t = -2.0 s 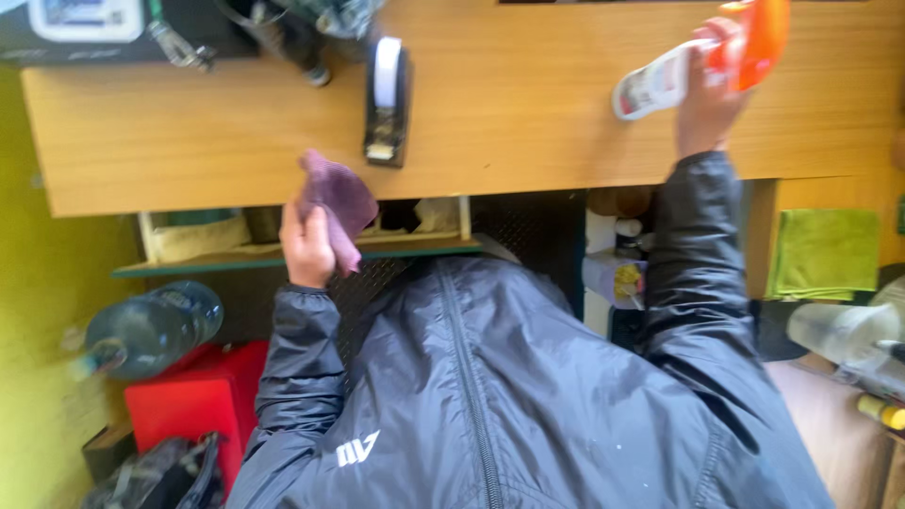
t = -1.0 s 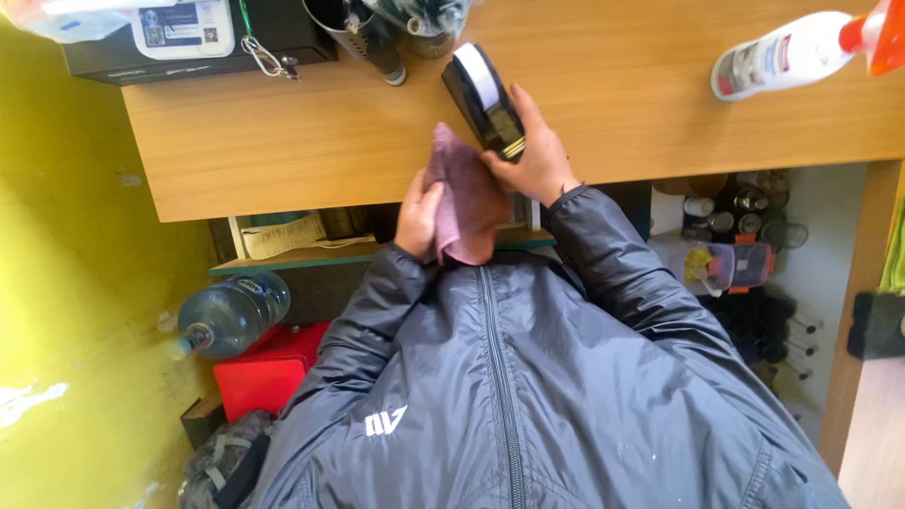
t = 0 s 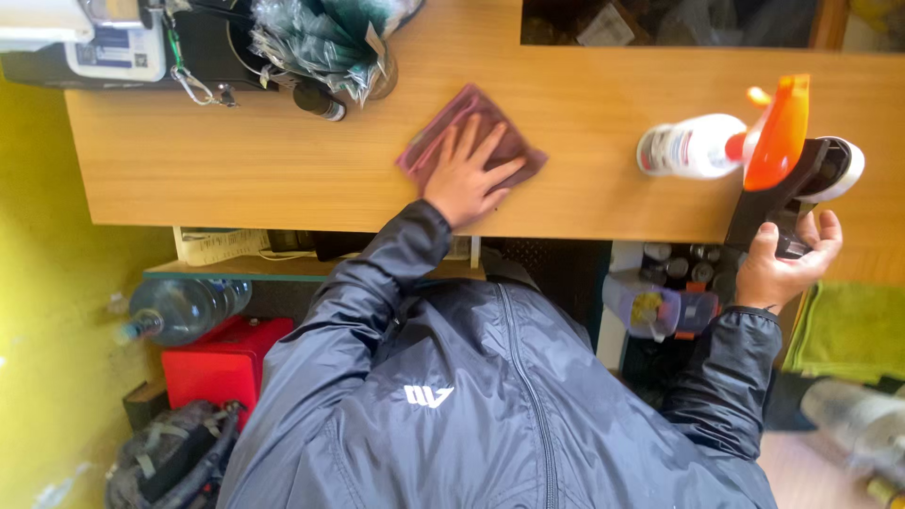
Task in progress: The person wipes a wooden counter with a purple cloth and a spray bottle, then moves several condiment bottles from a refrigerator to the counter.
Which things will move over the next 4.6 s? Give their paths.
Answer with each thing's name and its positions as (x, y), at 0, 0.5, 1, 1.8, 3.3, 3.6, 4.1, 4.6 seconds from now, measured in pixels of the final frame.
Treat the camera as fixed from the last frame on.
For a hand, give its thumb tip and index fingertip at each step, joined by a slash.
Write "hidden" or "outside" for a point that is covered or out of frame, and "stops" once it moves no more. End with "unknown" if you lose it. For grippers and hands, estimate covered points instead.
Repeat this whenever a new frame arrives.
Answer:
purple cloth: (471, 139) (475, 48) (499, 71) outside (173, 165) (98, 126) (228, 132) (319, 138)
black tape dispenser: (792, 191) (782, 163) (779, 169) (785, 160) hidden hidden hidden (755, 181)
small black bottle: (320, 100) (320, 100) (320, 100) (320, 100) (320, 100) (331, 96) (379, 170) (485, 169)
left hand: (507, 194)/(522, 160) (511, 80)/(516, 36) (542, 110)/(553, 67) (555, 11)/outside (205, 207)/(198, 164) (144, 153)/(112, 107) (262, 167)/(254, 120) (351, 183)/(347, 134)
right hand: (768, 235)/(824, 217) (741, 199)/(791, 182) (736, 197)/(805, 182) (738, 193)/(794, 178) (355, 195)/(364, 151) (323, 105)/(353, 78) (392, 169)/(403, 155) (496, 172)/(504, 157)

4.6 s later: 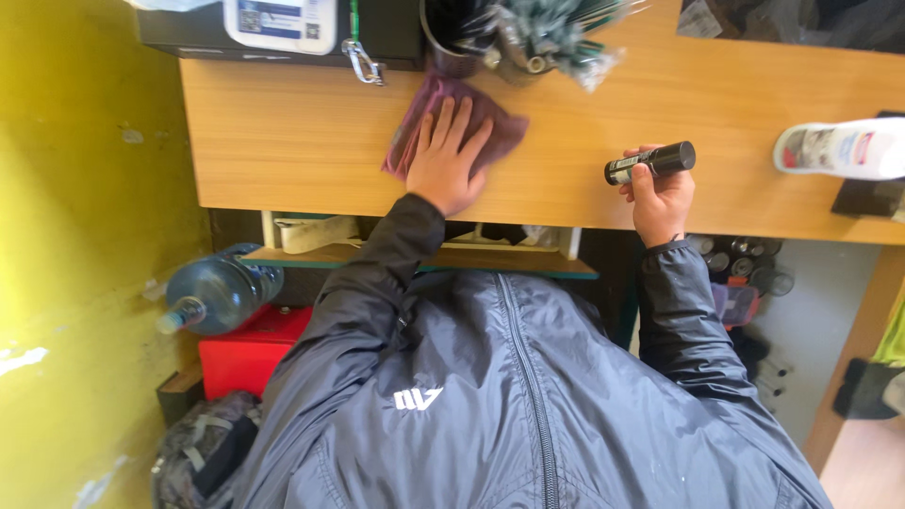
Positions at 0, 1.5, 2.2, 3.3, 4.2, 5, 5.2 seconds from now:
purple cloth: (455, 124) (251, 119) (335, 167) (731, 328) outside outside outside
small black bottle: (649, 163) (502, 291) (470, 134) (566, 173) hidden hidden hidden
green cloth: (892, 339) (892, 339) (892, 339) (892, 339) (864, 306) outside outside
left hand: (480, 172)/(489, 121) (267, 155)/(274, 118) (335, 207)/(357, 183) (724, 320)/(737, 315) outside outside outside
right hand: (640, 165)/(647, 150) (493, 297)/(499, 285) (470, 131)/(491, 107) (832, 359)/(870, 353) (855, 331)/(877, 327) outside outside

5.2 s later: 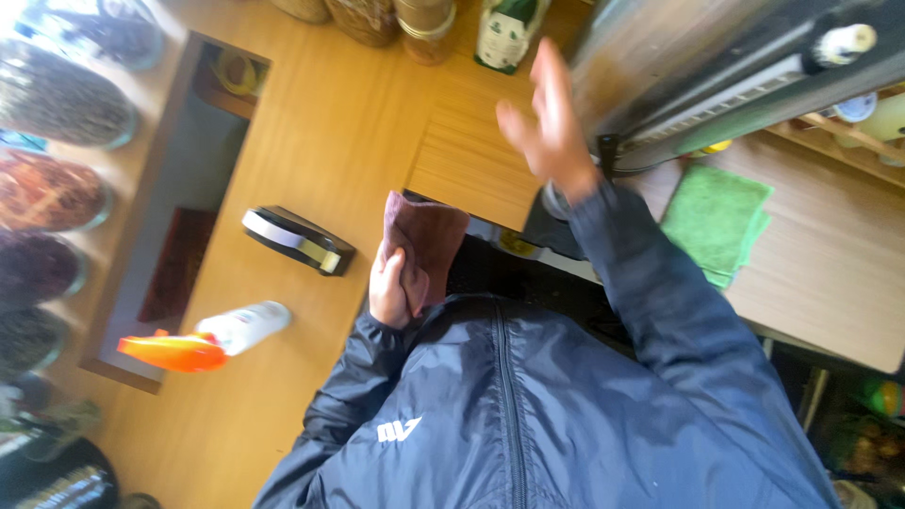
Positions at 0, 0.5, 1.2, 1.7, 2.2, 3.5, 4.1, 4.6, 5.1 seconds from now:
purple cloth: (424, 243) (366, 258) (447, 114) (510, 19) (527, 12) (464, 65) (452, 320) (458, 301) (464, 284)
green and white milk powder pouch: (509, 34) (498, 30) (687, 384) (727, 387) (743, 376) (775, 341) (768, 306) (753, 318) (732, 355)
left hand: (398, 254)/(405, 238) (359, 268)/(364, 274) (409, 117)/(401, 89) (519, 54)/(520, 13) (534, 70)/(554, 40) (489, 100)/(505, 62) (444, 309)/(452, 312) unknown
right hand: (503, 115)/(545, 47) outside (775, 413)/(776, 394) (818, 441)/(801, 428) (817, 436)/(807, 418) (874, 395)/(871, 381) (866, 355)/(846, 339) (868, 366)/(858, 349) (867, 358)/(871, 341)

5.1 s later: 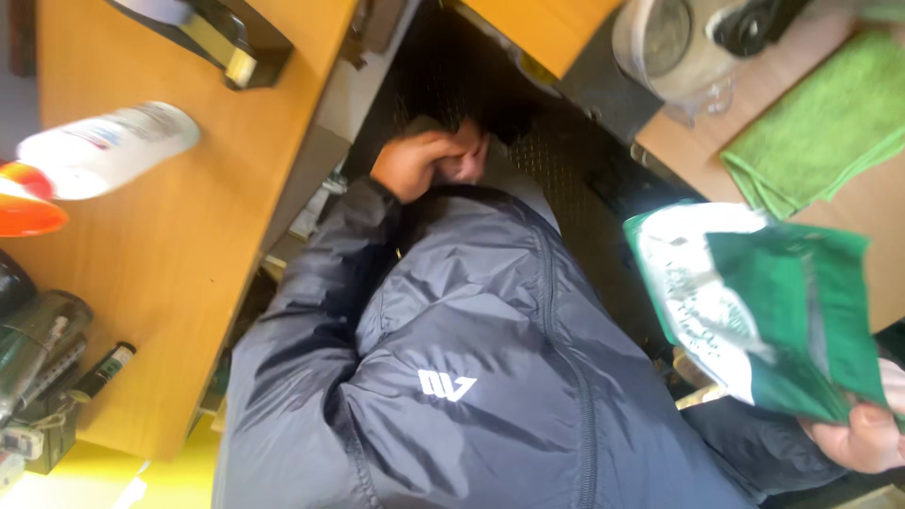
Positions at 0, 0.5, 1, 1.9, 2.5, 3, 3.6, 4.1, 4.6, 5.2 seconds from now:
purple cloth: (464, 153) (385, 115) (365, 131) (329, 309) (228, 420) (65, 466) (129, 400) stops
black tape dispenser: (212, 31) (212, 31) (212, 31) outside (122, 269) (49, 276) stops
green cloth: (820, 124) (820, 124) (820, 124) (820, 124) (820, 124) (820, 124) (820, 124) (818, 107) (587, 224) (354, 245)
green and white milk powder pouch: (756, 308) outside outside outside stops
left hand: (436, 158)/(464, 142) (364, 140)/(378, 108) (350, 162)/(358, 125) (340, 317)/(322, 303) (234, 423)/(221, 414) (117, 454)/(85, 451) (229, 376)/(216, 366) (415, 338)/(420, 325) (431, 350)/(425, 322) (368, 259)/(383, 234)
right hand: outside (881, 16)/outside outside (237, 24)/outside (151, 287)/(131, 252) (155, 288)/(124, 245) (541, 238)/(554, 226) (719, 174)/(781, 142) (587, 240)/(580, 216) (358, 352)/(330, 313)

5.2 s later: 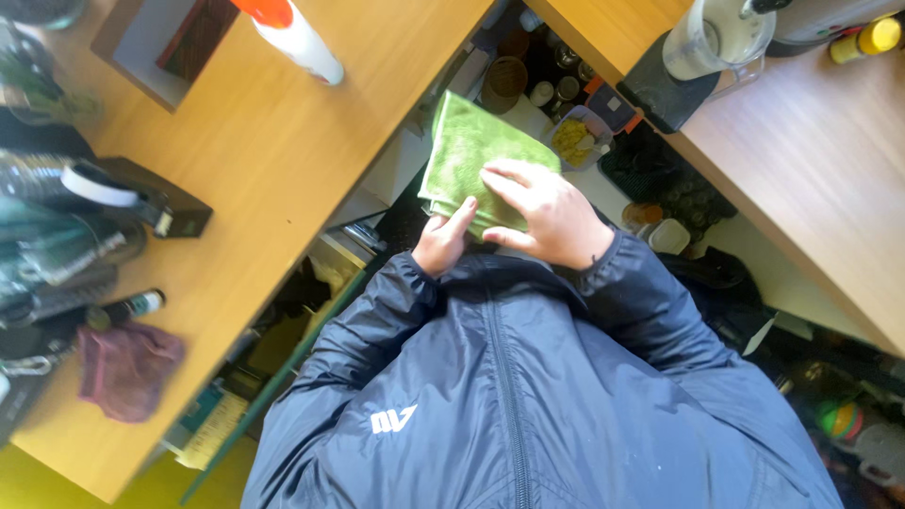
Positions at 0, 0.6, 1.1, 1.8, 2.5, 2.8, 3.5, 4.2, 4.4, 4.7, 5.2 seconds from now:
green cloth: (481, 163) (580, 95) outside outside outside outside outside outside outside stops
left hand: (469, 204)/(482, 190) (508, 104)/(519, 101) outside outside outside outside outside outside outside outside (745, 120)/(742, 118)
right hand: (486, 235)/(483, 172) (624, 117)/(613, 102) (630, 6)/outside outside outside outside outside (587, 5)/outside (587, 56)/(618, 20) (694, 175)/(692, 169) outside

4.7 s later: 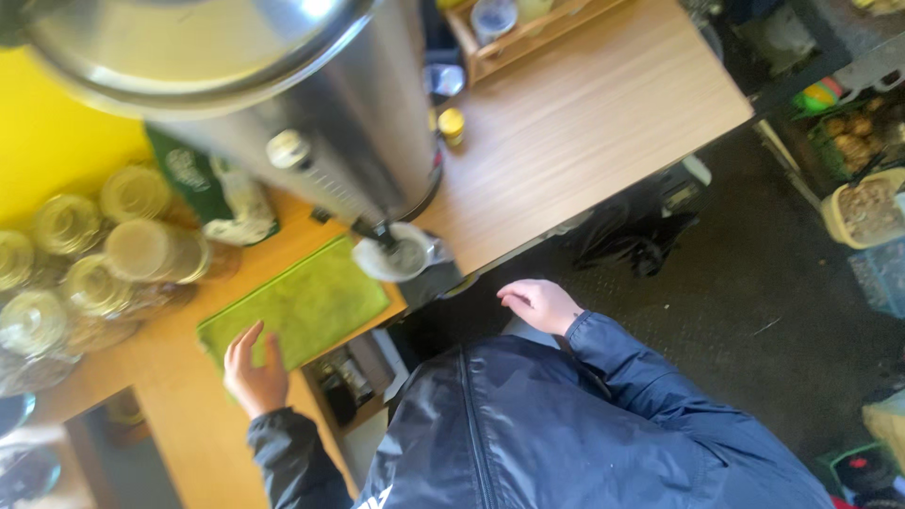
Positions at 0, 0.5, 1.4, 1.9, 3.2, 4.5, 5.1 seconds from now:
translucent white plastic bottle: hidden outside (675, 279) (795, 482) outside outside outside
left hand: (270, 335)/(258, 325) (470, 303)/(469, 299) (564, 399)/(560, 377) (750, 488)/(768, 428) outside outside outside
right hand: (505, 300)/(501, 294) outside (679, 268)/(694, 207) outside/(896, 436) outside outside outside

